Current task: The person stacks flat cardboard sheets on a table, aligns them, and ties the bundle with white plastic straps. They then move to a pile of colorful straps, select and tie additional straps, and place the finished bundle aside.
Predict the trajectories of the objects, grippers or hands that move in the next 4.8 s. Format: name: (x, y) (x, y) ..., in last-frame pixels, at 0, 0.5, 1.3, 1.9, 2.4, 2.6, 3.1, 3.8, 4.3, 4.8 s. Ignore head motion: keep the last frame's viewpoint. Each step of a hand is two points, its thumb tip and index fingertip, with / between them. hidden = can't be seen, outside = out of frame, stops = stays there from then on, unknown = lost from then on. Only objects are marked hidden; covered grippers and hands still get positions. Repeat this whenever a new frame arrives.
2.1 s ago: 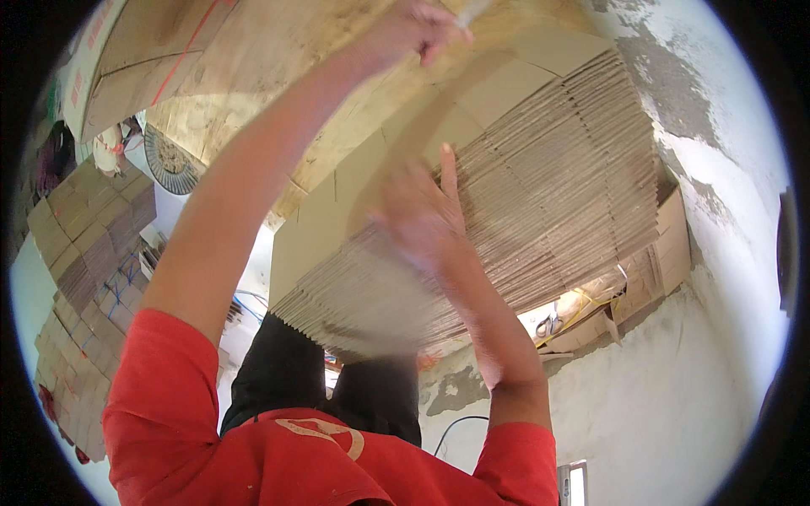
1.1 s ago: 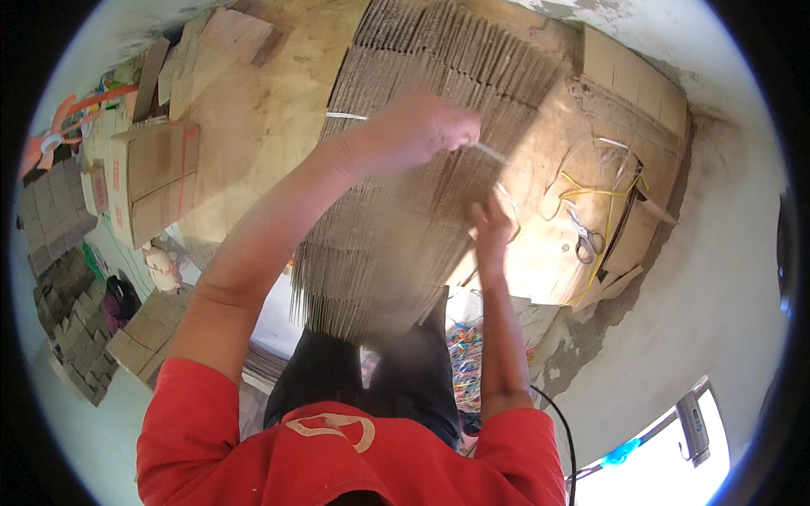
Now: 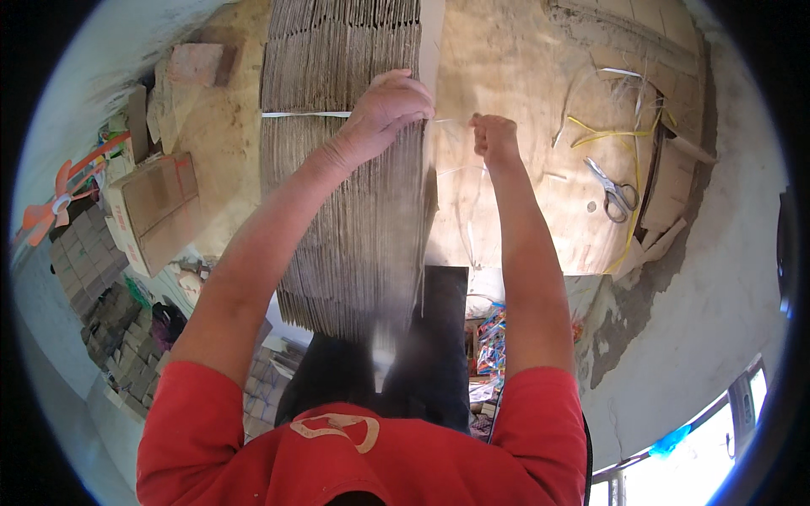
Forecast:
white plastic strap: (443, 120) (440, 112) (423, 106) (423, 126) (417, 118) (425, 117) (417, 112) (419, 112) (419, 113) (412, 110)
left hand: (426, 109)/(431, 112) (431, 114)/(427, 117) (413, 102)/(420, 93) (412, 122)/(413, 125) (381, 110)/(375, 108) (385, 80)/(378, 106) (389, 59)/(379, 90) (393, 62)/(381, 94) (396, 64)/(383, 95) (386, 78)/(372, 100)
right hand: (475, 116)/(478, 122) (455, 94)/(473, 108) (440, 116)/(440, 93) (427, 124)/(437, 102) (447, 117)/(449, 95) (441, 111)/(445, 99) (455, 103)/(455, 107) (456, 90)/(443, 98) (440, 108)/(445, 121) (447, 77)/(457, 99)

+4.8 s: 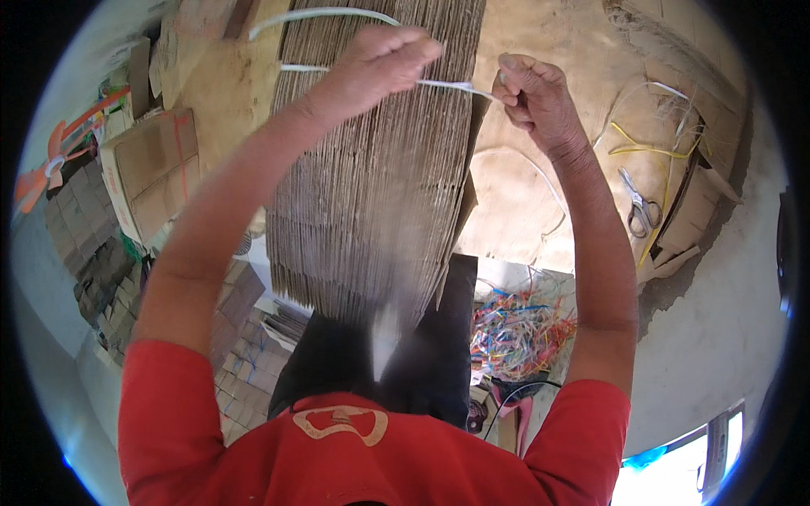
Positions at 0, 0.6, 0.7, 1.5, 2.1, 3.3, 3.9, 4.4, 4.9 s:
white plastic strap: (456, 86) (447, 83) (448, 80) (446, 82) (456, 78) (468, 73) (472, 78) (455, 74) (422, 49)
left hand: (432, 44)/(410, 67) (419, 47)/(398, 73) (420, 46)/(398, 73) (433, 34)/(405, 66) (538, 29)/(533, 32) (462, 71)/(476, 63) (462, 71)/(456, 68) (426, 65)/(428, 42) (310, 249)/(290, 223)
right hand: (499, 55)/(507, 81) (495, 85)/(497, 85) (494, 73)/(496, 89) (487, 51)/(490, 76) (490, 73)/(480, 72) (474, 72)/(483, 69) (504, 68)/(494, 66) (533, 91)/(513, 96) (337, 244)/(328, 195)

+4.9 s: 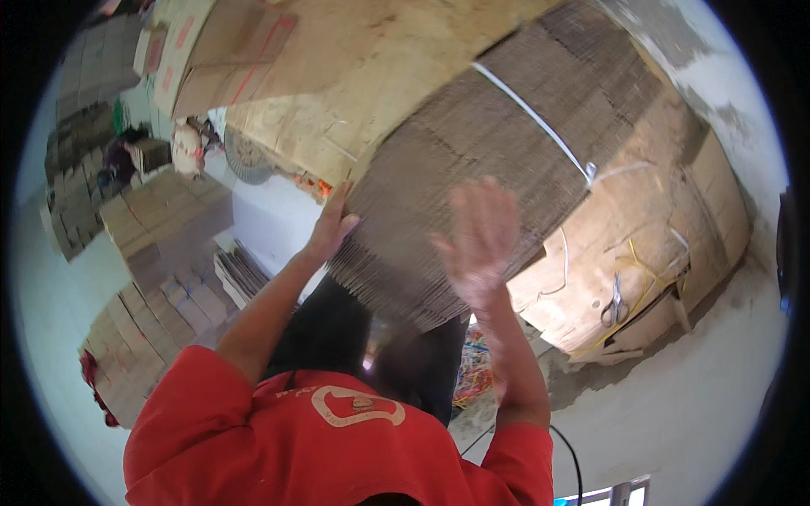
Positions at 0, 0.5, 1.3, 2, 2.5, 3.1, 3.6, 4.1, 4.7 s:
white plastic strap: (563, 253) (563, 253) (398, 132) (414, 124) (491, 221) (488, 280) (481, 258) (499, 205) (460, 250)
left hand: (359, 218)/(347, 183) (338, 173)/(337, 177) (369, 132)/(371, 134) (360, 96)/(365, 99) (365, 189)/(368, 194) (424, 284)/(430, 276) (488, 284)/(489, 284) (479, 275)/(481, 274) (479, 269)/(488, 270)
right hand: (435, 235)/(462, 195) (358, 208)/(365, 191) (365, 210)/(373, 201) (377, 215)/(382, 210) (366, 211)/(364, 204) (548, 278)/(565, 266) (501, 280)/(505, 260) (519, 233)/(524, 227) (488, 276)/(482, 283)

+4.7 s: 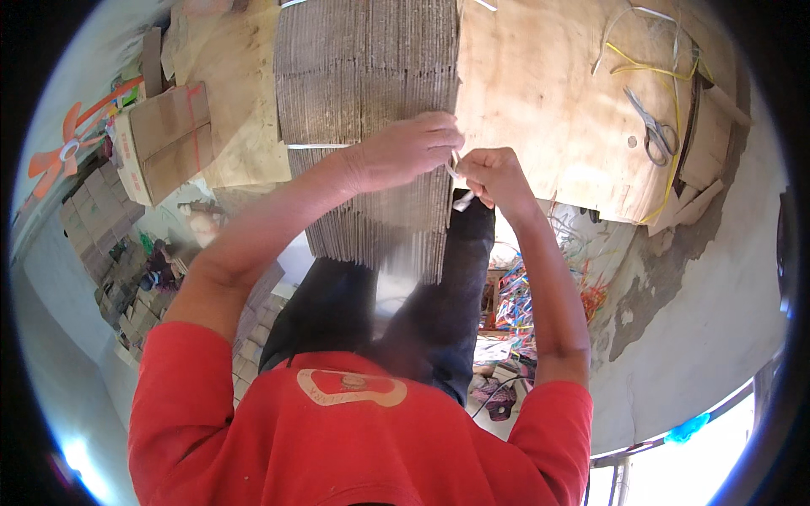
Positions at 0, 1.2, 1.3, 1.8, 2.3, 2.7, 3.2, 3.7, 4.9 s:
white plastic strap: (456, 171) (444, 142) (446, 138) (456, 129) (359, 146) (404, 143) (427, 151) (428, 156) (430, 160)
left hand: (436, 160)/(445, 155) (437, 147)/(442, 148) (436, 145)/(441, 145) (451, 137)/(450, 135) (472, 139)/(462, 145) (416, 126)/(427, 128) (421, 149)/(424, 150) (389, 168)/(394, 162) (400, 167)/(394, 161)
right hand: (462, 165)/(461, 177) (437, 155)/(437, 145) (435, 152)/(435, 147) (448, 130)/(441, 134) (441, 144)/(437, 144) (430, 155)/(416, 144) (447, 165)/(445, 154) (457, 165)/(453, 173) (458, 159)/(456, 152)

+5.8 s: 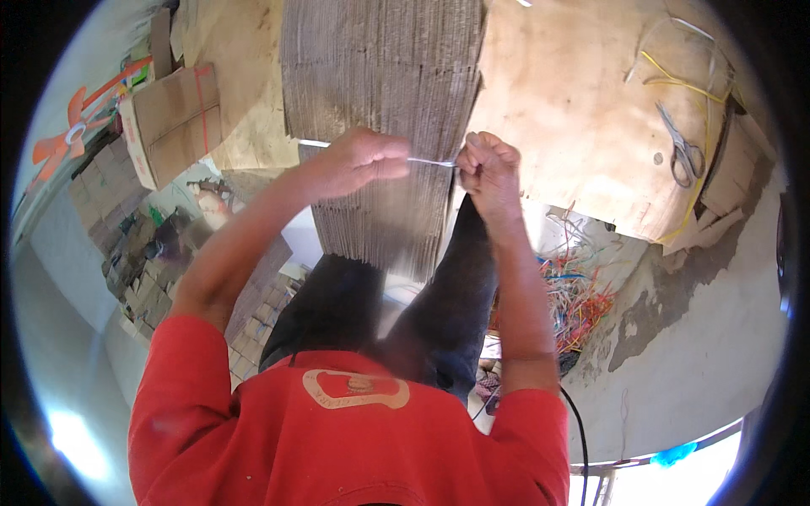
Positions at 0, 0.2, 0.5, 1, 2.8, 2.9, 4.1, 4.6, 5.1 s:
white plastic strap: (437, 163) (379, 156) (320, 148) (473, 171) (458, 151) (457, 152) (457, 164) stops
left hand: (415, 176)/(401, 172) (519, 178)/(504, 174) (503, 151)/(518, 137) (447, 174)/(449, 160) (451, 160)/(439, 153) (451, 158)/(440, 152) (450, 157)/(448, 158) stops
right hand: (471, 136)/(479, 162) (478, 149)/(469, 148) (466, 158)/(457, 157) (469, 163)/(483, 123) (460, 162)/(457, 145) (460, 161)/(456, 144) (457, 163)/(456, 159) (455, 168)/(457, 162) (460, 162)/(459, 157)

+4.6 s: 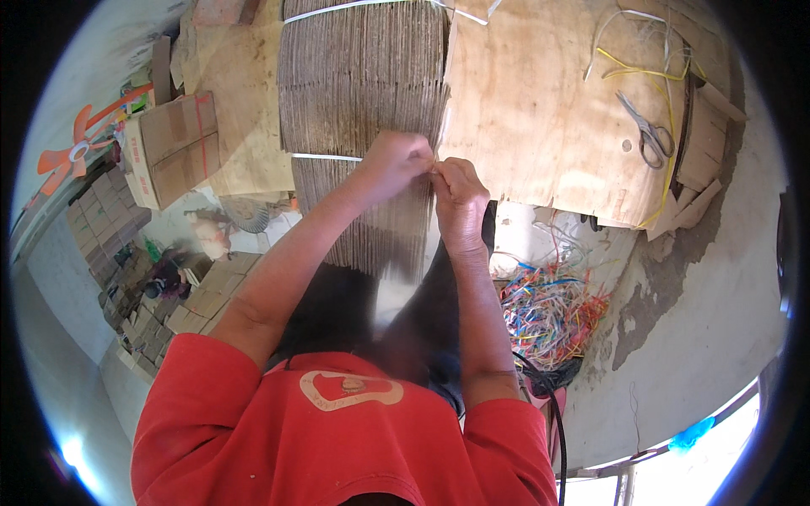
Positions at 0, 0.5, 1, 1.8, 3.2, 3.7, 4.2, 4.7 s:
white plastic strap: (443, 6) (443, 6) (443, 6) (443, 6) (422, 4) (429, 1) (425, 8) (425, 8)
white plastic strap: (435, 162) (436, 163) (434, 160) (429, 170) (408, 169) stops
metal scissors: (647, 132) (647, 132) (647, 132) (647, 132) (592, 111) (492, 51) (482, 35) (546, 67)
left hand: (430, 161)/(427, 163) (433, 158)/(427, 160) (427, 163)/(422, 161) (412, 156)/(411, 147) outside outside outside (418, 29)/outside
right hand: (437, 172)/(437, 165) (441, 167)/(439, 162) (435, 172)/(433, 169) (440, 173)/(446, 163) (580, 130)/(570, 107) (465, 81)/(486, 64) (454, 59)/(476, 48) (552, 89)/(567, 81)

